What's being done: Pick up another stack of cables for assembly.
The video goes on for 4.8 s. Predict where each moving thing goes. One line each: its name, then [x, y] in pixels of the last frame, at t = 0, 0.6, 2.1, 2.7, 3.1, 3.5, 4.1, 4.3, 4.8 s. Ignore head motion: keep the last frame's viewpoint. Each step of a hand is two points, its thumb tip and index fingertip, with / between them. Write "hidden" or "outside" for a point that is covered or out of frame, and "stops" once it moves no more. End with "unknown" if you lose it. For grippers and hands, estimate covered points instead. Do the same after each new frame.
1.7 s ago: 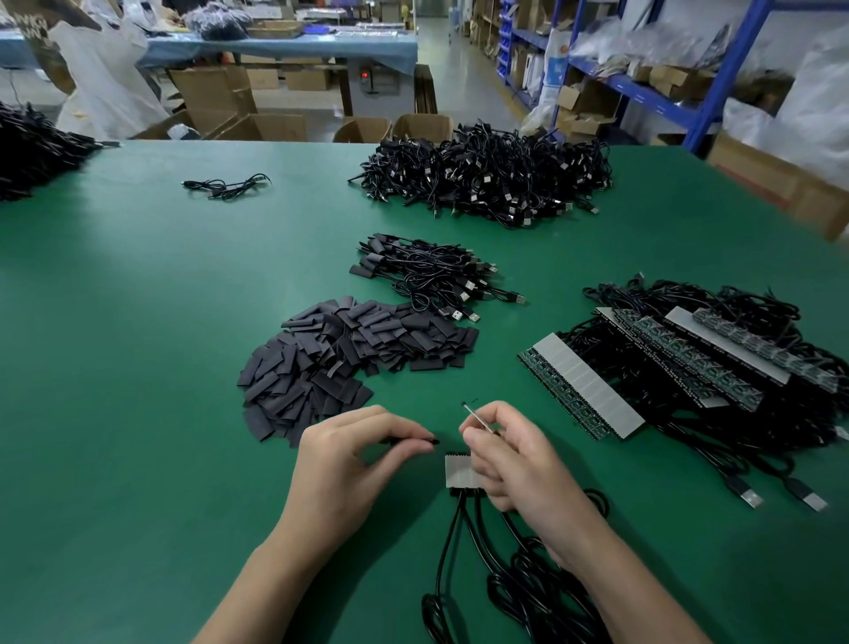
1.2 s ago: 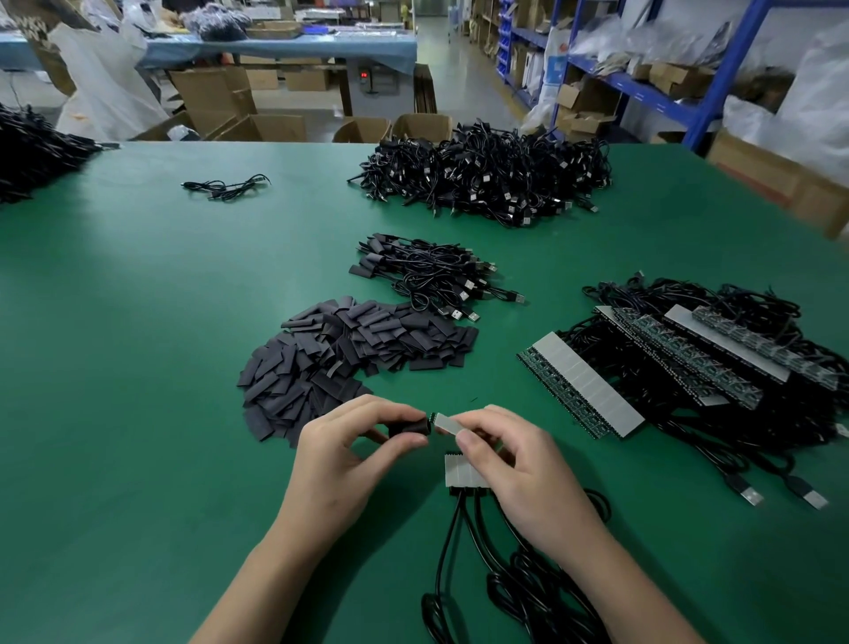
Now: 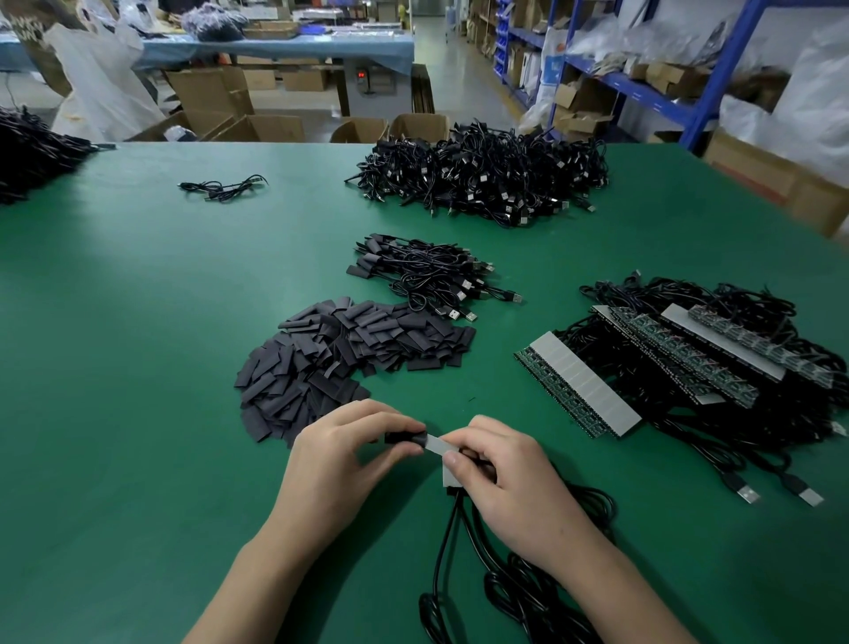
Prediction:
black USB cable with small board: [448, 449] [446, 454] [450, 448] [450, 446] [450, 450] [457, 439] [461, 433] stops
dark heat-shrink sleeve: [406, 438] [413, 447] [418, 447] [418, 444] [421, 448] [428, 429] [439, 417] [441, 419] [445, 412]
left hand: [421, 447]/[421, 429] [430, 453]/[429, 439] [430, 453]/[433, 434] [434, 455]/[434, 434] [435, 458]/[437, 438] [428, 444]/[420, 410] [422, 429]/[417, 402] [426, 433]/[423, 407] [433, 437]/[432, 390]
right hand: [446, 452]/[437, 466] [448, 452]/[446, 426] [453, 440]/[457, 465] [455, 435]/[454, 463] [454, 442]/[452, 462] [457, 432]/[459, 459] [460, 431]/[460, 452] [463, 429]/[464, 452] [469, 426]/[459, 449]

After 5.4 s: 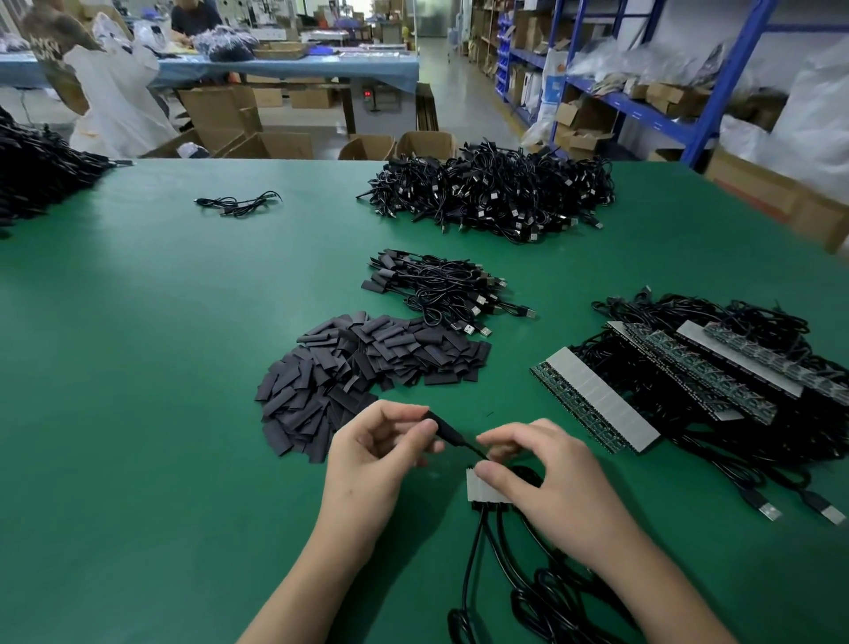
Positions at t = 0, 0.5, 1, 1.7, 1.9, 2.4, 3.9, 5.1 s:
circuit board strip with attached black cables: [484, 489] [485, 484] [486, 486] [491, 476] [494, 475] [492, 476] [466, 476] [516, 468]
black USB cable with small board: [478, 451] [503, 341] [426, 288] [445, 289] [445, 289] [445, 289] [445, 289] hidden
dark heat-shrink sleeve: [444, 429] [472, 290] [397, 251] [420, 253] [420, 253] [420, 253] [420, 253] hidden
black USB cable with small board: hidden hidden hidden hidden hidden hidden [500, 500] [516, 458]
left hand: [432, 427]/[429, 419] [492, 480]/[466, 425] [498, 514]/[480, 463] [478, 457]/[471, 484] [483, 456]/[472, 484] [475, 442]/[470, 490] [462, 436]/[427, 480] [376, 413]/[375, 402]
right hand: [478, 467]/[477, 450] [506, 363]/[510, 372] [431, 292]/[432, 299] [478, 468]/[482, 476] [479, 468]/[481, 474] [472, 467]/[471, 474] [449, 504]/[439, 489] [503, 459]/[516, 481]

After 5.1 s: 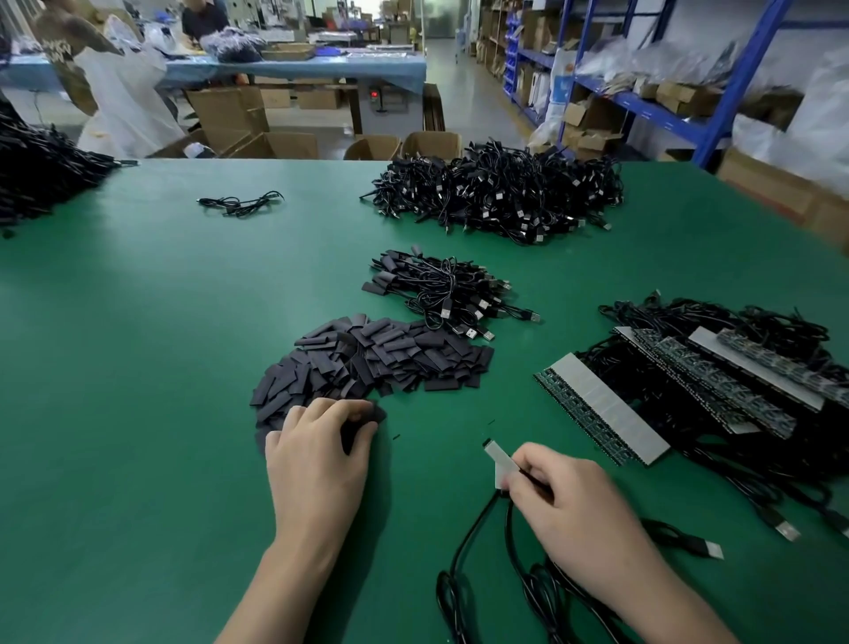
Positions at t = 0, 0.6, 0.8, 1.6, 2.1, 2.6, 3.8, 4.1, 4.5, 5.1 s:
black USB cable with small board: [517, 470] [518, 480] [521, 477] [521, 476] [508, 464] [500, 474] [499, 491] [500, 494] [499, 499] [507, 497]
dark heat-shrink sleeve: [367, 416] [352, 421] [381, 415] [470, 477] [447, 450] [454, 463] [464, 492] [468, 494] stops
left hand: [373, 420]/[372, 408] [361, 426]/[364, 414] [368, 420]/[374, 406] [488, 485]/[480, 461] [459, 464]/[458, 441] [461, 474]/[462, 457] [470, 498]/[474, 475] [477, 502]/[479, 479] [485, 504]/[486, 482] [485, 500]/[485, 480]
right hand: [503, 471]/[517, 494] [494, 482]/[498, 502] [494, 478]/[503, 496] [489, 476]/[486, 489] [514, 455]/[498, 474] [504, 467]/[513, 500] [501, 481]/[512, 509] [498, 486]/[506, 509] [493, 492]/[500, 510] [496, 500]/[490, 477]

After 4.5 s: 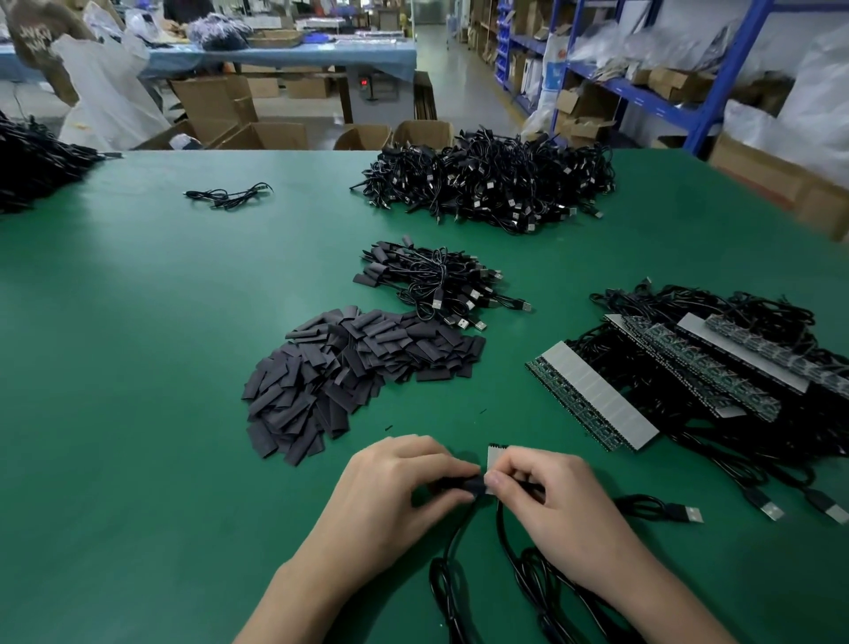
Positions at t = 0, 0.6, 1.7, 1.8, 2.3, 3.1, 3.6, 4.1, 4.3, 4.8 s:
black USB cable with small board: [491, 486] [499, 483] [489, 490] [489, 489] [484, 475] [493, 469] [492, 469] [509, 448] [509, 448] [501, 459]
dark heat-shrink sleeve: [463, 485] [465, 482] [462, 490] [463, 489] [453, 475] [463, 470] [461, 468] [473, 435] [477, 431] [468, 442]
left hand: [476, 491]/[477, 470] [477, 487]/[477, 468] [465, 490]/[467, 471] [468, 489]/[467, 471] [458, 473]/[477, 468] [474, 468]/[477, 450] [470, 467]/[479, 452] [442, 442]/[450, 410] [452, 448]/[458, 401] [446, 441]/[454, 421]
right hand: [485, 480]/[491, 497] [487, 487]/[481, 465] [481, 495]/[487, 498] [481, 496]/[487, 497] [485, 473]/[490, 466] [486, 481]/[495, 479] [482, 482]/[488, 468] [499, 462]/[504, 463] [500, 460]/[505, 468] [487, 472]/[491, 468]

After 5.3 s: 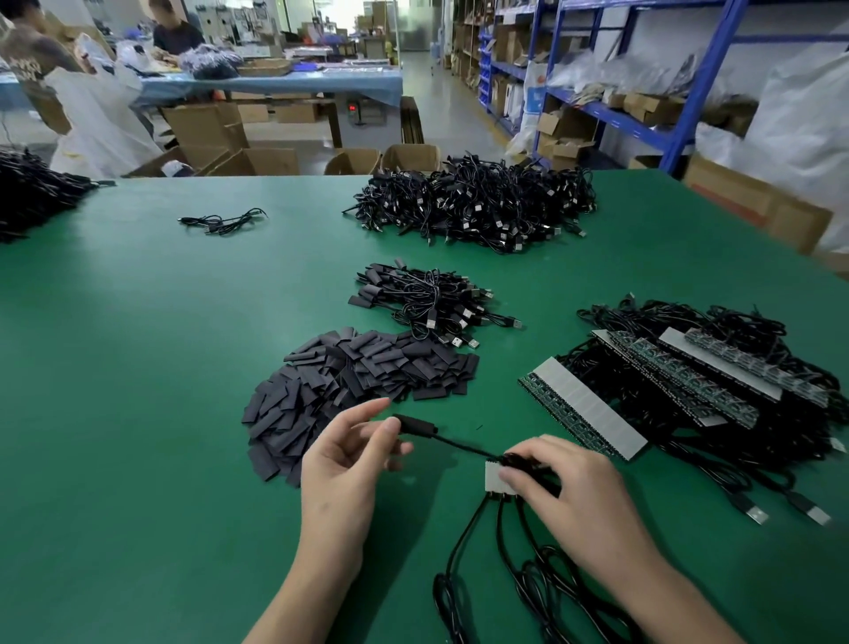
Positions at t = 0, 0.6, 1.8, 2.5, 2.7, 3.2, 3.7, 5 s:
circuit board strip with attached black cables: [500, 481] [500, 481] [459, 488] [462, 497] [463, 498] [461, 487] [462, 487] [452, 484]
black USB cable with small board: [494, 455] [424, 239] [431, 294] [431, 294] [431, 294] hidden hidden hidden
left hand: [390, 425]/[390, 408] [427, 438]/[419, 460] [450, 455]/[429, 496] [451, 459]/[446, 510] [452, 460]/[447, 510] [452, 452]/[452, 497] [448, 449]/[475, 485] [446, 457]/[417, 500]
right hand: [501, 472]/[503, 473] [418, 243]/[437, 232] [455, 477]/[463, 487] [451, 487]/[459, 497] [450, 487]/[458, 498] [450, 475]/[456, 496] [443, 476]/[458, 488] [481, 449]/[482, 468]

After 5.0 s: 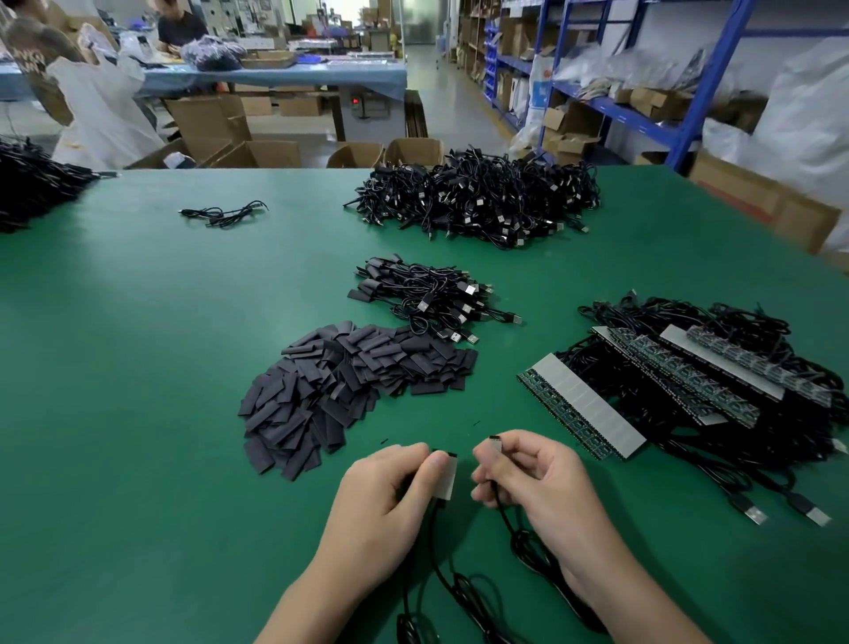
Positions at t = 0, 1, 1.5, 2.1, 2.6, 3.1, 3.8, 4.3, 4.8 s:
circuit board strip with attached black cables: [444, 479] [443, 498] stops
black USB cable with small board: [511, 524] [539, 535] [525, 489] [526, 519] [531, 533] [536, 538] [544, 558] [545, 560] [536, 555]
dark heat-shrink sleeve: hidden [344, 418] [455, 477] [440, 458] [443, 464] [444, 474] [443, 483] [445, 484] [444, 475]
left hand: [441, 452]/[412, 495] [341, 432]/[350, 410] [466, 495]/[466, 464] [445, 466]/[448, 448] [448, 473]/[453, 453] [445, 475]/[453, 463] [455, 492]/[456, 473] [455, 495]/[455, 475] [454, 485]/[452, 464]
right hand: [476, 445]/[477, 464] [477, 460]/[474, 455] [472, 468]/[472, 483] [486, 457]/[483, 475] [479, 462]/[484, 477] [477, 469]/[486, 482] [469, 476]/[478, 485] [469, 480]/[475, 488] [467, 478]/[473, 481]

